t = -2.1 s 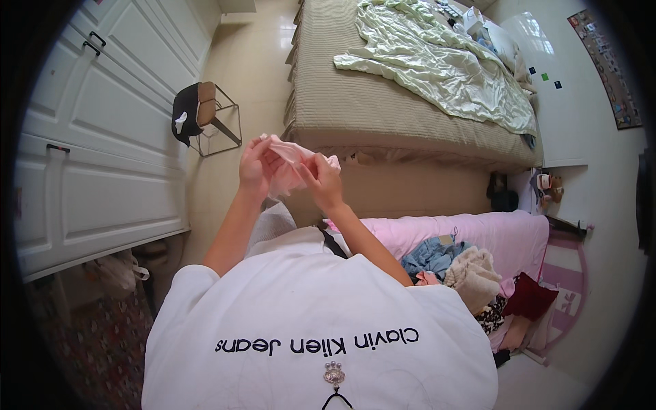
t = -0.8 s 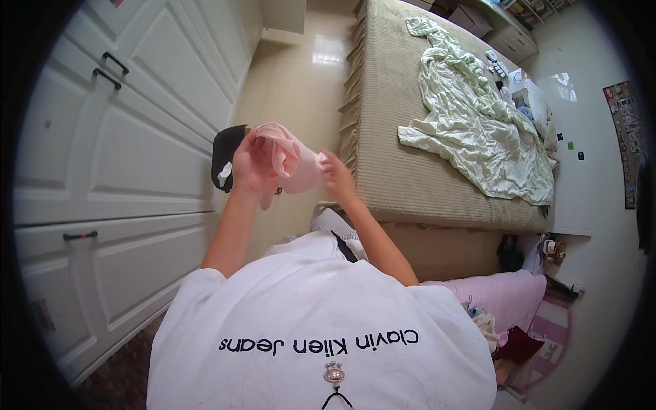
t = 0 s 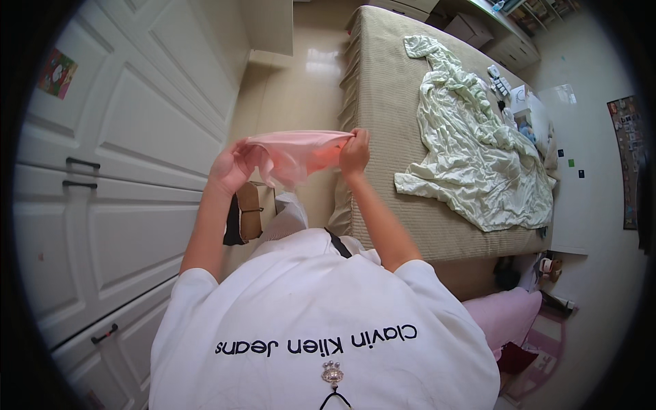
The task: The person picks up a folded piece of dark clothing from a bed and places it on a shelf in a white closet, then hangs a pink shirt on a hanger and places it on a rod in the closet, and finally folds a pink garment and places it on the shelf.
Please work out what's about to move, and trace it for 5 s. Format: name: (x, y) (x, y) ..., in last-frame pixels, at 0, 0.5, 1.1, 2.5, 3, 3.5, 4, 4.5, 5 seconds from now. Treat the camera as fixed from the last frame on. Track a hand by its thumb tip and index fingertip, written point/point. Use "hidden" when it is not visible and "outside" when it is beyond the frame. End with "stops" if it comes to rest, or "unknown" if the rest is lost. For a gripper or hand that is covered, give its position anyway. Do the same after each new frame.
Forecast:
light pink shirt: (295, 154) (305, 104) (319, 63) (349, 27) (395, 30) (415, 52) (420, 54) (426, 26) (426, 5)
white wire hanger: hidden hidden hidden hidden hidden (441, 57) (435, 72) (464, 28) outside
left hand: (242, 140)/(251, 140) (298, 95)/(298, 83) (289, 53)/(293, 53) (330, 6)/(333, 8) (395, 7)/(396, 9) (412, 38)/(412, 39) (415, 38)/(415, 38) (426, 20)/(427, 20) outside
right hand: (354, 135)/(353, 133) (296, 77)/(293, 71) (372, 50)/(370, 49) (377, 48)/(378, 46) (411, 60)/(414, 60) (431, 91)/(431, 94) (438, 92)/(436, 98) (457, 54)/(456, 58) (461, 22)/(463, 26)

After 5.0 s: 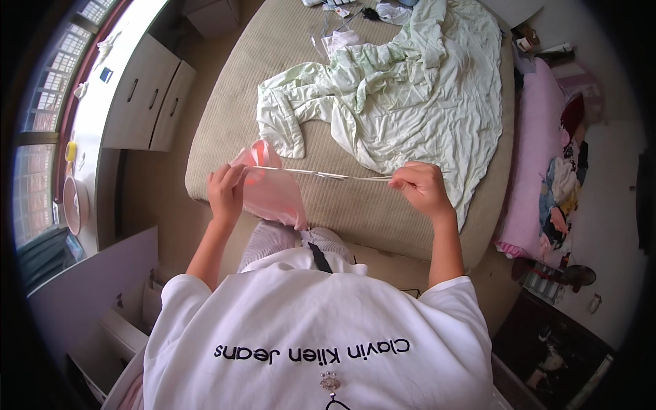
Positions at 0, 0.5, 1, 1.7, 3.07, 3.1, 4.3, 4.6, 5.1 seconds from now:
light pink shirt: (272, 188) (233, 187) (222, 209) (224, 225) (189, 182) (191, 181) (225, 241) (241, 203) (240, 213)
white wire hanger: (328, 175) (273, 221) (256, 238) (250, 228) (285, 202) (286, 202) (258, 209) (237, 195) (230, 200)
left hand: (243, 173)/(243, 169) (217, 172)/(216, 170) (206, 174)/(203, 174) (210, 189)/(210, 181) (131, 177)/(103, 161) (144, 179)/(105, 166) (223, 221)/(222, 209) (207, 219)/(205, 208) (203, 214)/(202, 208)
right hand: (389, 183)/(399, 183) (377, 198)/(388, 198) (344, 211)/(358, 208) (320, 204)/(331, 205) (364, 188)/(358, 197) (360, 189)/(355, 196) (371, 170)/(347, 154) (295, 186)/(299, 172) (321, 188)/(318, 183)

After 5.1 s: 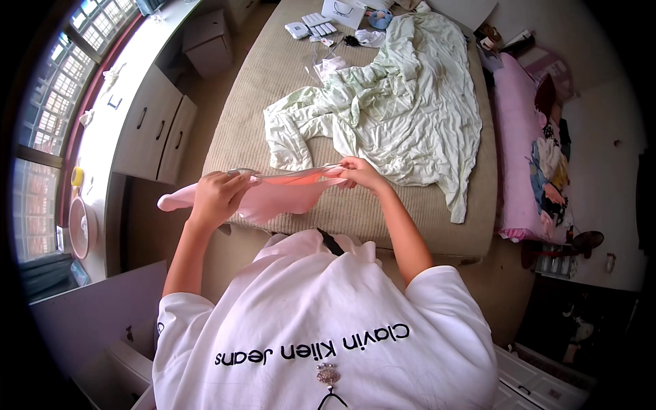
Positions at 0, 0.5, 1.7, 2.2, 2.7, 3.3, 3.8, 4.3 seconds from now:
light pink shirt: (277, 195) (281, 193) (288, 193) (302, 172) (299, 154) (302, 156) (308, 165) (305, 159)
white wire hanger: (272, 175) (264, 176) (280, 172) (298, 139) (329, 113) (320, 125) (301, 132) (271, 117)
left hand: (249, 185)/(249, 178) (242, 186)/(241, 183) (272, 180)/(272, 173) (249, 173)/(247, 162) (223, 161)/(214, 147) (229, 152)/(231, 147) (257, 165)/(259, 155) (220, 166)/(221, 162)
right hand: (342, 174)/(338, 172) (350, 162)/(346, 159) (317, 167)/(316, 148) (358, 139)/(356, 134) (386, 124)/(384, 125) (376, 129)/(373, 123) (375, 132)/(364, 122) (390, 120)/(386, 124)

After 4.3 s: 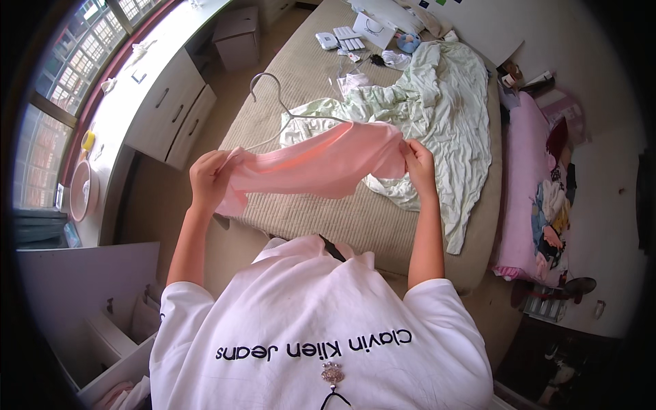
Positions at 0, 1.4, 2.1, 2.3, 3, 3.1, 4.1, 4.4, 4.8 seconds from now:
light pink shirt: (316, 167) (195, 229) (135, 265) (130, 270) (88, 296) (84, 298) (92, 364) (76, 356) hidden
white wire hanger: (290, 121) (172, 166) (112, 240) (104, 249) (62, 299) (60, 307) hidden hidden hidden
left hand: (233, 160)/(235, 156) (145, 271)/(138, 265) (114, 300)/(113, 296) (112, 309)/(113, 308) (83, 332)/(85, 336) (81, 340)/(83, 344) unknown
right hand: (402, 142)/(397, 146) (212, 146)/(212, 141) (131, 200)/(127, 200) (116, 209)/(112, 210) (55, 262)/(54, 263) (53, 266)/(52, 268) unknown

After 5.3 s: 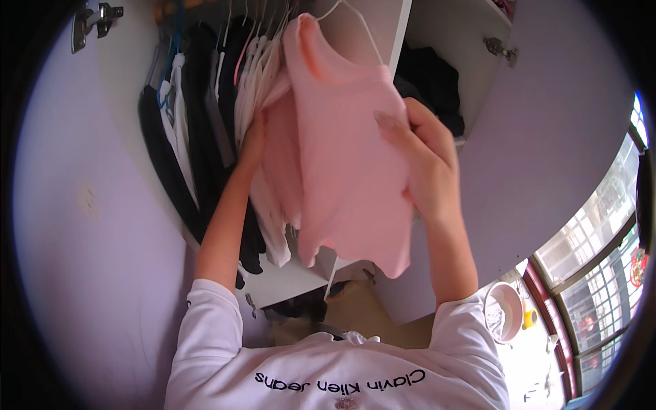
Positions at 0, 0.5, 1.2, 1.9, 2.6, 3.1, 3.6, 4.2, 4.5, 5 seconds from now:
light pink shirt: (348, 164) (346, 146) (311, 89) (325, 105) (325, 105) (325, 105) (325, 105) (325, 105) (325, 105) hidden
white wire hanger: (348, 10) (397, 23) (308, 4) (314, 23) hidden hidden hidden hidden hidden hidden
left hand: (256, 108)/(266, 107) (242, 107)/(255, 108) (261, 121)/(266, 119) (294, 193)/(287, 177) (327, 313)/(325, 305) (323, 373)/(321, 368) outside outside outside outside
right hand: (389, 118)/(383, 130) (404, 136)/(393, 142) (312, 27)/(315, 30) (321, 158)/(321, 153) (325, 317)/(318, 315) (324, 374)/(319, 376) outside outside outside outside

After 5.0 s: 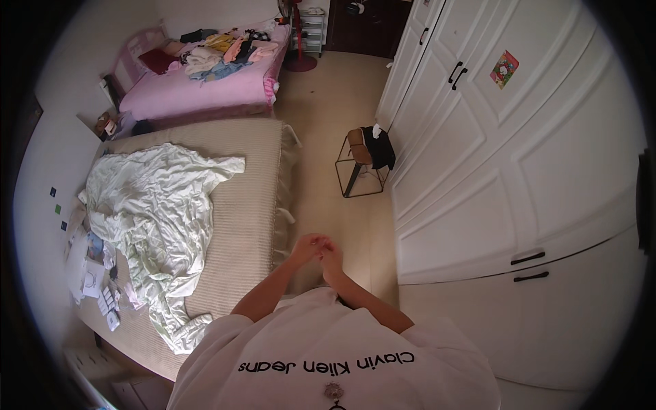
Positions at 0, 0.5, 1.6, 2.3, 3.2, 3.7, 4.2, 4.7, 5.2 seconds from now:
left hand: (324, 240)/(328, 239) (339, 210)/(342, 211) (308, 107)/(312, 110) (322, 76)/(323, 78) (288, 55)/(290, 57) (273, 55)/(275, 58) (258, 44)/(259, 47) (251, 48)/(252, 51) (230, 58)/(231, 64)
right hand: (319, 246)/(317, 243) (335, 217)/(331, 212) (308, 115)/(307, 114) (320, 83)/(317, 81) (289, 58)/(287, 57) (274, 57)/(273, 58) (258, 49)/(257, 50) (251, 48)/(250, 49) (234, 44)/(238, 41)

